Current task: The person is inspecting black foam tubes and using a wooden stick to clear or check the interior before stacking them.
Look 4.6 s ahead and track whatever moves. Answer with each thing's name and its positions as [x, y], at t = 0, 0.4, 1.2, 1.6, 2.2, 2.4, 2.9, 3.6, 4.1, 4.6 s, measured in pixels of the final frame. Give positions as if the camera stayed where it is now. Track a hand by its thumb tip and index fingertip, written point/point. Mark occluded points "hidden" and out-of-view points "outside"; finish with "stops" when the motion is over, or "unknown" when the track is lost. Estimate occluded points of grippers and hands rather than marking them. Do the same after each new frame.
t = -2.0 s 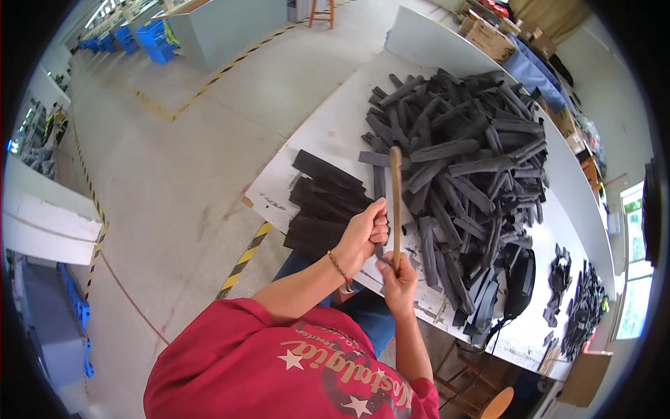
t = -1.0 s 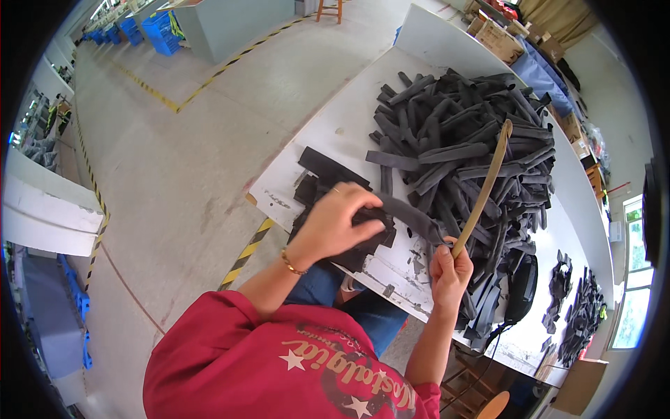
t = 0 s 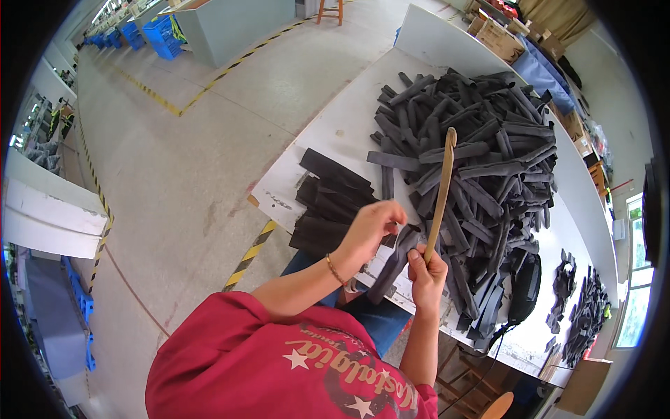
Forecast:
wooden stick: [442, 199] [499, 176] [415, 270] [368, 245] [366, 271] [362, 275] [378, 286] [372, 283] [371, 285] [366, 278]
black foam tube: [395, 265] [461, 196] stops
black foam tube: hidden [367, 226] [374, 242] [362, 232] [360, 240] [356, 240] [372, 254] [360, 240] [360, 227] [358, 223]
left hand: [397, 204]/[398, 220] [369, 229]/[361, 226] [378, 240]/[378, 238] [365, 218]/[360, 195] [365, 205]/[371, 208] [353, 191]/[361, 196] [354, 223]/[370, 231] [338, 195]/[365, 204] [357, 200]/[367, 219] [354, 201]/[362, 217]
right hand: [413, 252]/[411, 251] [483, 220]/[483, 214] [448, 294]/[447, 287] [385, 276]/[381, 267] [366, 283]/[362, 279] [364, 302]/[360, 301] [375, 303]/[370, 304] [375, 320]/[368, 321] [377, 333]/[371, 336] [371, 320]/[371, 318]

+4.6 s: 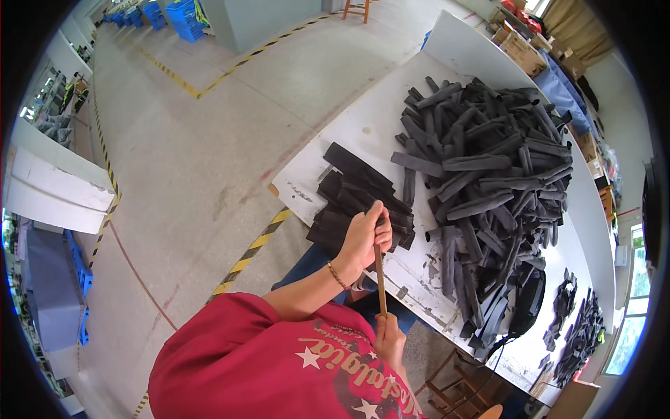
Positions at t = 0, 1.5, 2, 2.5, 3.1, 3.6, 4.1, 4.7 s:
wooden stick: [380, 278] [393, 272] [380, 275] [388, 282] [388, 285] [387, 279] [398, 258] [401, 266]
black foam tube: [380, 222] [383, 229] [378, 215] [386, 224] [386, 219] [390, 216] [402, 217] [375, 189]
left hand: [378, 199]/[384, 216] [377, 201]/[376, 198] [376, 191]/[381, 210] [386, 197]/[399, 217] [389, 200]/[392, 213] [387, 193]/[399, 209] [393, 210]/[391, 206] [363, 163]/[364, 168]
right hand: [380, 319]/[381, 317] [398, 317]/[403, 304] [383, 322]/[378, 318] [393, 319]/[383, 321] [390, 334]/[378, 335] [388, 308]/[380, 307] [399, 277]/[394, 274] [396, 291]/[394, 287]

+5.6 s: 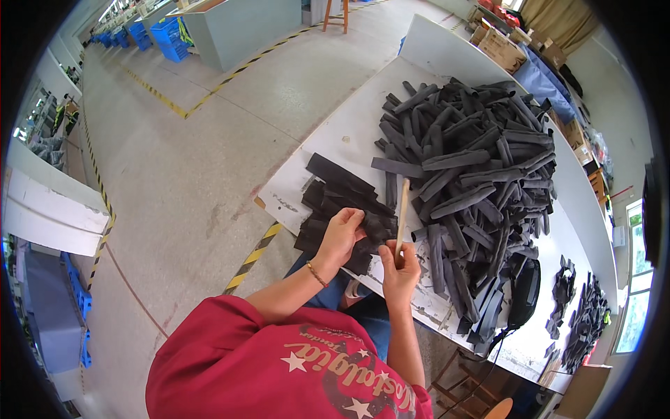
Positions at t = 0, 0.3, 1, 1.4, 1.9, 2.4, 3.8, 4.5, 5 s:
wooden stick: [402, 225] [402, 221] [502, 241] [437, 243] [498, 234] [502, 229] [524, 237] [425, 273] [426, 267]
black foam tube: [375, 227] [382, 232] [392, 272] [403, 268] [442, 257] [466, 243] [491, 231] [520, 215] [520, 215]
black foam tube: hidden hidden hidden hidden hidden hidden [349, 229] [374, 242] [375, 241]
left hand: [360, 211]/[365, 213] [378, 221]/[380, 203] [393, 278]/[386, 289] [403, 270]/[397, 279] [410, 249]/[413, 242] [407, 275]/[404, 283] [401, 292]/[402, 291] [373, 238]/[372, 235] [373, 239]/[372, 236]
right hand: [389, 247]/[391, 247] [396, 246]/[397, 249] [484, 242]/[475, 244] [418, 253]/[417, 260] [483, 234]/[474, 238] [489, 227]/[480, 231] [515, 224]/[508, 226] [436, 286]/[436, 277] [437, 279]/[437, 271]

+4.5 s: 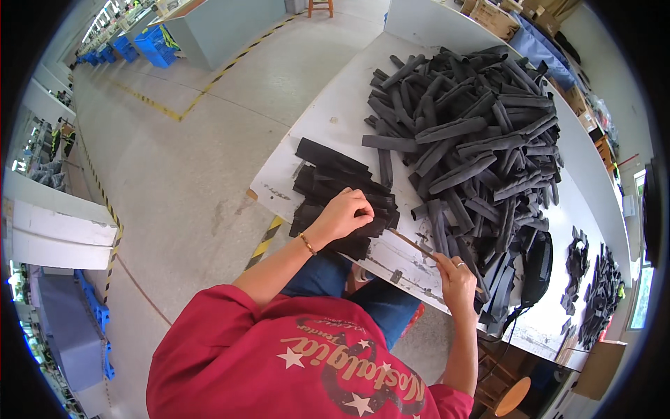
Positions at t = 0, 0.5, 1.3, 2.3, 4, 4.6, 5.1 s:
wooden stick: [427, 252] [427, 246] [423, 251] [370, 245] [367, 266] [446, 239] [500, 191]
black foam tube: [371, 223] [371, 222] [371, 227] [353, 212] [347, 208] [362, 174] [383, 198]
left hand: [369, 219]/[368, 216] [369, 220]/[368, 218] [373, 222]/[373, 219] [358, 201]/[367, 194] [342, 161]/[353, 165] [349, 160]/[361, 166] [382, 188]/[391, 196]
right hand: [441, 265]/[439, 256] [441, 259]/[440, 250] [435, 262]/[433, 254] [376, 256]/[372, 250] [377, 312]/[378, 318] [435, 274]/[427, 282] [477, 210]/[477, 215]

